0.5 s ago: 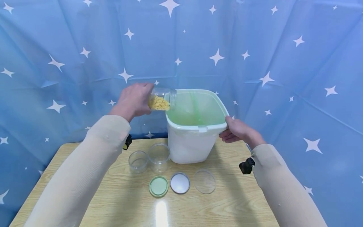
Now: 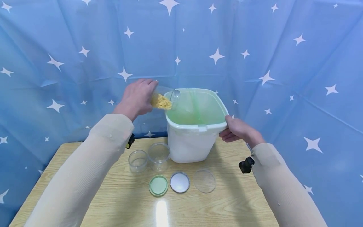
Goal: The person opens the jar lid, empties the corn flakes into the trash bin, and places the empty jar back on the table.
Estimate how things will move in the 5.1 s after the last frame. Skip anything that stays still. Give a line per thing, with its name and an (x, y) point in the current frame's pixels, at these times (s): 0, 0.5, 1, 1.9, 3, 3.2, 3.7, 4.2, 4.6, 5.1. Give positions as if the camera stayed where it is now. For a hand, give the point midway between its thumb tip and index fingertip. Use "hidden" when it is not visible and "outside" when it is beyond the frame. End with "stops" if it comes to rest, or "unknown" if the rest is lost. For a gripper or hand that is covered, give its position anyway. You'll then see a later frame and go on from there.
clear jar: (164, 99) (167, 99) (168, 99) (169, 100) (170, 101) (171, 102) (172, 102) (175, 103) (177, 102) (178, 103)
left hand: (158, 94) (160, 93) (162, 94) (163, 93) (164, 93) (165, 94) (167, 94) (169, 93) (171, 93) (173, 92)

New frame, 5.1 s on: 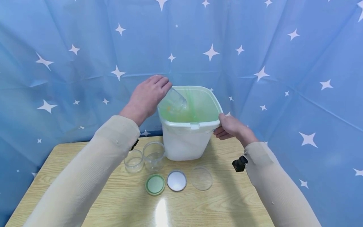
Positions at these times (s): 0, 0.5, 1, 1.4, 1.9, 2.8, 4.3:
clear jar: (172, 101) (172, 100) (169, 100) (164, 99) (150, 103) (118, 122) (109, 163)
left hand: (167, 90) (167, 90) (163, 92) (156, 92) (146, 101) (119, 125) (114, 167)

